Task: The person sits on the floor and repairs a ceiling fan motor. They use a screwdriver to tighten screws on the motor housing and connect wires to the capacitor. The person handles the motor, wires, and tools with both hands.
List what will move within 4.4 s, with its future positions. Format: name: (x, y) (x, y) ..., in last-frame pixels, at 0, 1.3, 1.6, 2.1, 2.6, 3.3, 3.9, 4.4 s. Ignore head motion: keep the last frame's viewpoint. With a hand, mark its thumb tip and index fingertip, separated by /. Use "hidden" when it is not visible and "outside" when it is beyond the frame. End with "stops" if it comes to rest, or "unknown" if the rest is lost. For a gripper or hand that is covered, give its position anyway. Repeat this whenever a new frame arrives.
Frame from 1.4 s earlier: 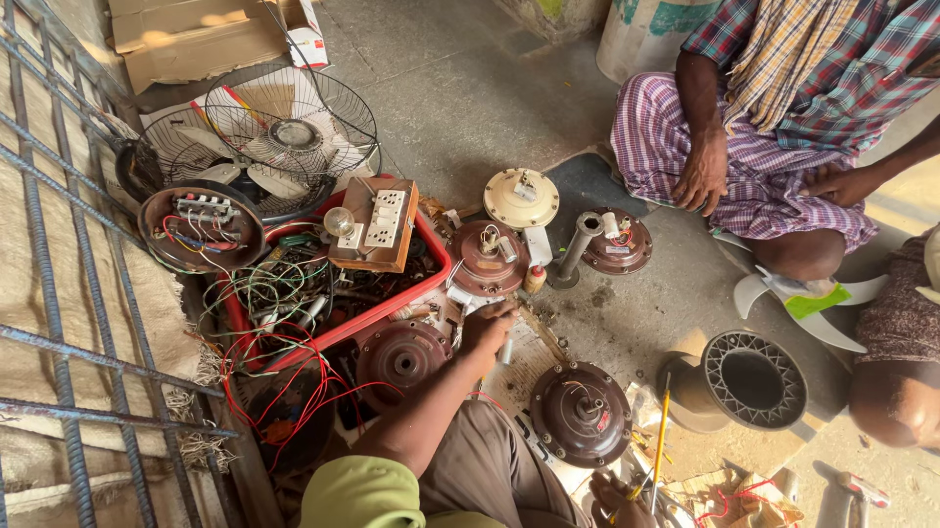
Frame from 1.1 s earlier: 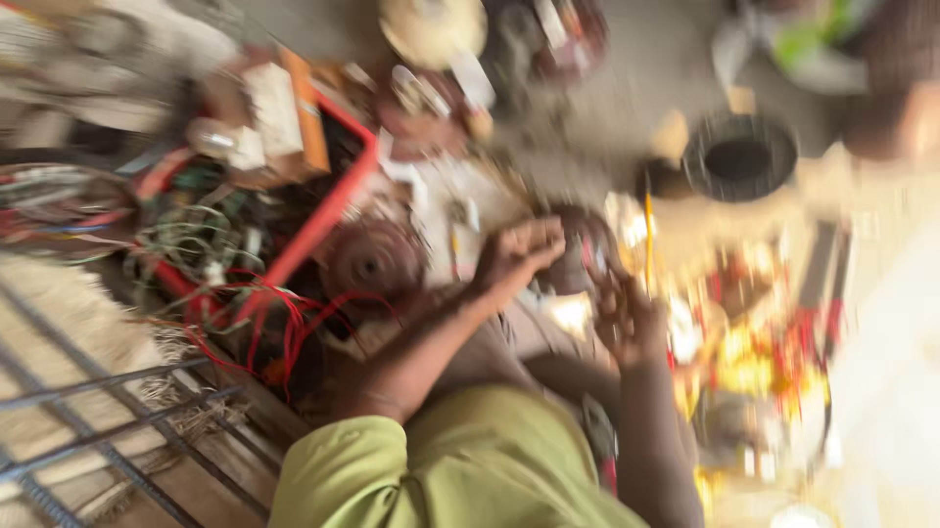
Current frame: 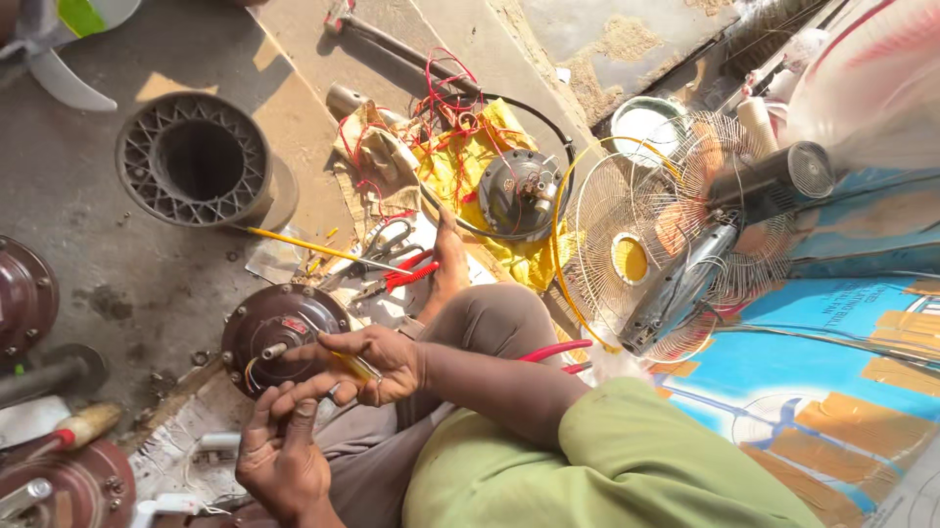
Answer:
small yellow tester screwdriver: (352, 364) hidden hidden hidden hidden (397, 316) (404, 329) (404, 329)
left hand: (307, 404)/(277, 388) outside outside outside (263, 476)/(252, 476) (325, 437)/(311, 439) (313, 444)/(304, 442) (302, 448)/(299, 446)
right hand: (323, 333)/(287, 359) (404, 357)/(380, 356) (396, 373)/(387, 371) (409, 356)/(399, 352) (404, 350)/(398, 348) (399, 326)/(388, 314) (395, 329)/(401, 317) (388, 315)/(401, 307)

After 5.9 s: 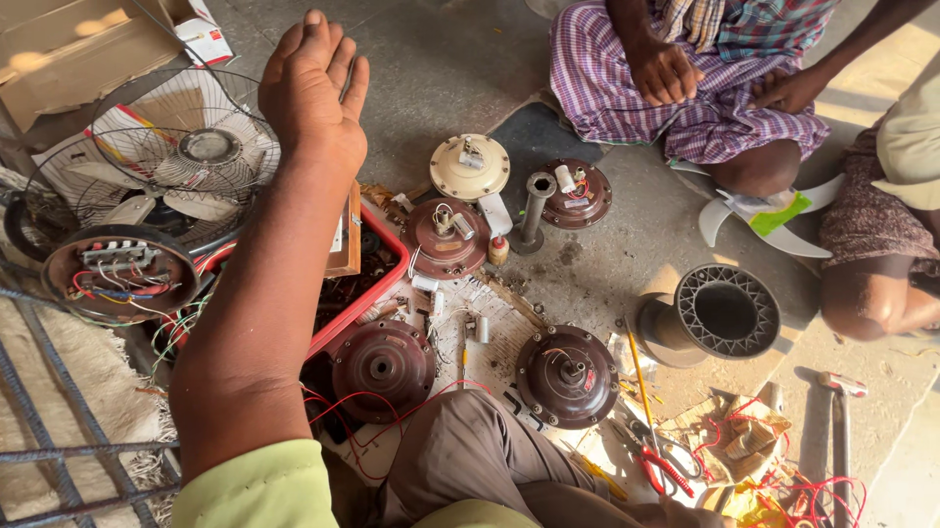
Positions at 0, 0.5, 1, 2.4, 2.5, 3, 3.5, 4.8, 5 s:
dark brown ceiling fan motor: (566, 377) (566, 377) (566, 377) (566, 377) (566, 377) (620, 356) (637, 359) stops
long yellow screwdriver with green handle: hidden hidden hidden (603, 408) (662, 449) outside (712, 512) (687, 521) (686, 520)
left hand: (312, 18)/(313, 15) (301, 16)/(306, 12) (264, 64)/(306, 47) (620, 403)/(637, 376) (591, 367)/(603, 334) (626, 336)/(597, 313) (650, 363)/(631, 309) stops
right hand: (659, 485)/(660, 491) (670, 496)/(671, 499) (661, 499)/(664, 500) (652, 526)/(648, 500) outside outside outside outside outside

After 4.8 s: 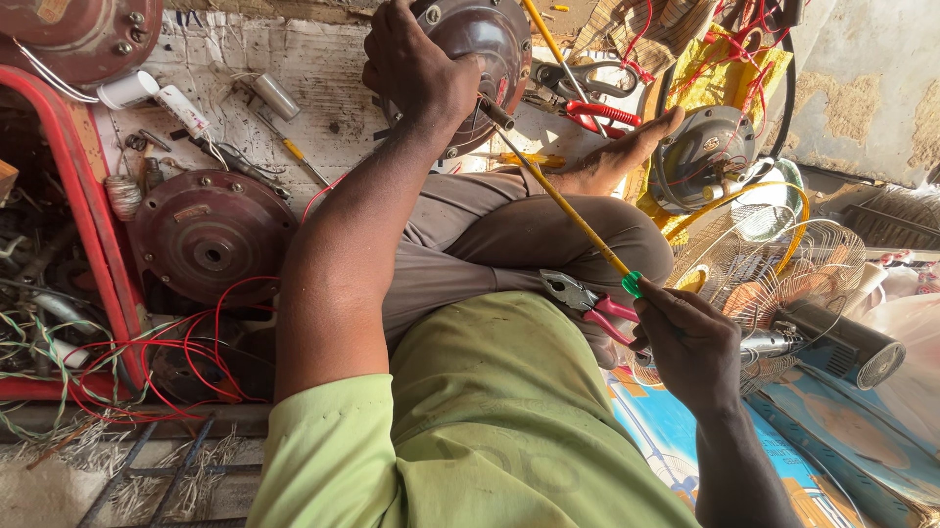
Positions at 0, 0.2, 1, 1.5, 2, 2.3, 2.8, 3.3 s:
long yellow screwdriver with green handle: (587, 232) (586, 231) (600, 217) (597, 219) (596, 212) (594, 212) (608, 195) (593, 221)
left hand: (464, 61)/outside (464, 62)/outside (468, 60)/outside (470, 56)/outside (470, 50)/(412, 4) (468, 47)/(410, 5) (456, 41)/(398, 17) (453, 56)/(373, 4)
right hand: (643, 309)/(638, 283) (644, 308)/(639, 282) (652, 290)/(653, 256) (639, 309)/(634, 290) (646, 297)/(647, 290) (646, 313)/(641, 304) (683, 287)/(660, 264) (634, 283)/(641, 254)

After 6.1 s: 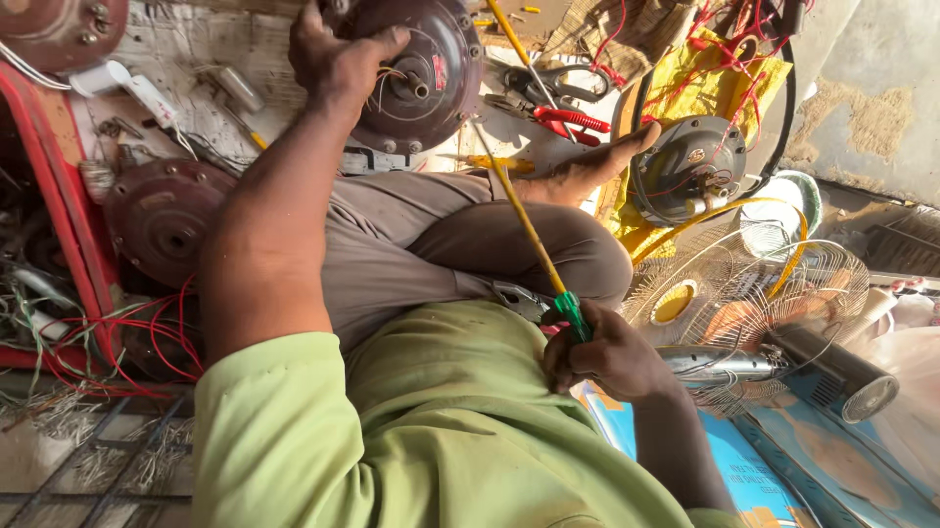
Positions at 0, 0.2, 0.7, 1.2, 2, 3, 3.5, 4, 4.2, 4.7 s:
dark brown ceiling fan motor: (408, 70) (384, 40) (389, 40) (421, 17) (426, 24) (442, 3) (429, 3) (415, 4) (410, 4) (389, 21)
long yellow screwdriver with green handle: (539, 249) (566, 235) (541, 237) (537, 229) (534, 228) (532, 214) (526, 194) (539, 175) (535, 213) (511, 214)
left hand: (397, 21)/(353, 3) (355, 15)/(336, 28) (381, 6)/outside (431, 25)/outside (435, 23)/outside (451, 7)/outside unknown
right hand: (566, 359)/(545, 317) (567, 354)/(564, 304) (579, 315)/(591, 284) (566, 306)/(573, 276) (564, 304)/(568, 276) (562, 311)/(566, 299) (551, 311)/(544, 279) (597, 285)/(575, 257) (553, 307)/(541, 270) (542, 303)/(538, 303)

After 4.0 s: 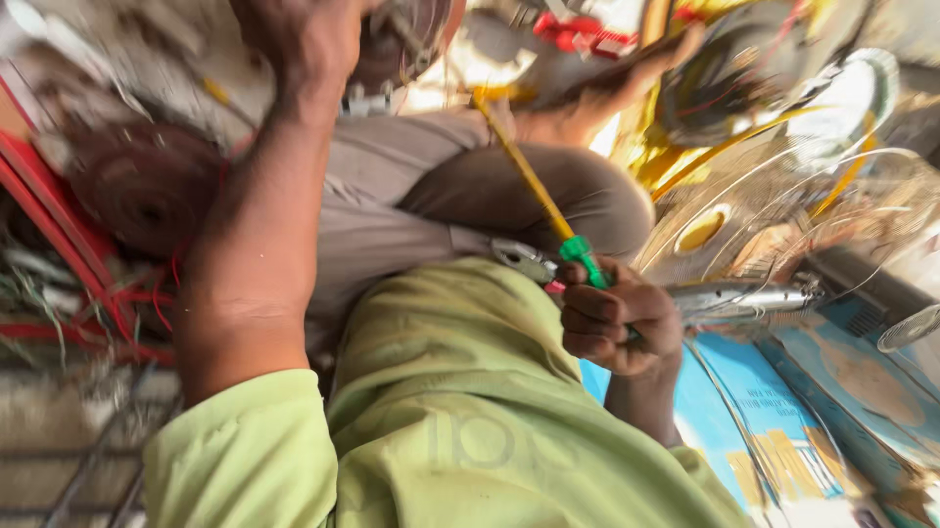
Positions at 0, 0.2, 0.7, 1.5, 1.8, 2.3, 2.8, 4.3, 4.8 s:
dark brown ceiling fan motor: (390, 28) (385, 29) (366, 54) (408, 20) (411, 20) (398, 39) (386, 56) hidden hidden
long yellow screwdriver with green handle: (543, 201) (546, 235) (522, 231) (527, 228) (534, 219) (565, 219) (546, 242) (523, 232) (529, 232)
right hand: (618, 313)/(592, 284) (576, 329)/(560, 290) (566, 315)/(562, 315) (564, 366)/(549, 326) (579, 354)/(559, 312) (626, 332)/(599, 295) (598, 320)/(600, 274) (550, 364)/(551, 340) (566, 359)/(557, 323)

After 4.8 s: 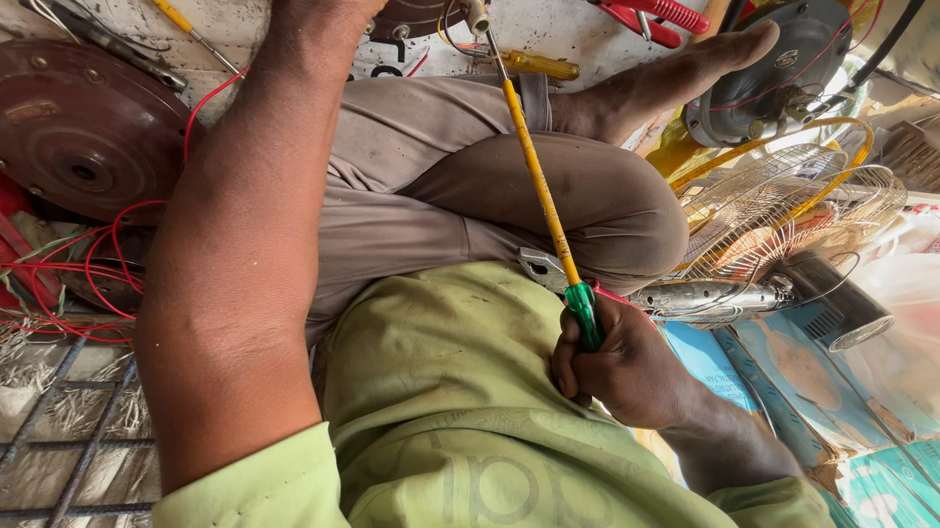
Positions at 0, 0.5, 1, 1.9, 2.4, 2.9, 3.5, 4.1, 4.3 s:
long yellow screwdriver with green handle: (554, 226) (596, 194) (598, 217) (583, 207) (581, 205) (586, 202) (579, 209) stops
right hand: (574, 375)/(571, 337) (589, 366)/(583, 318) (599, 325)/(610, 284) (632, 289)/(624, 256) (620, 289)/(623, 257) (636, 284)/(637, 257) (623, 293)/(622, 269) (609, 300)/(617, 268) (607, 306)/(625, 280)

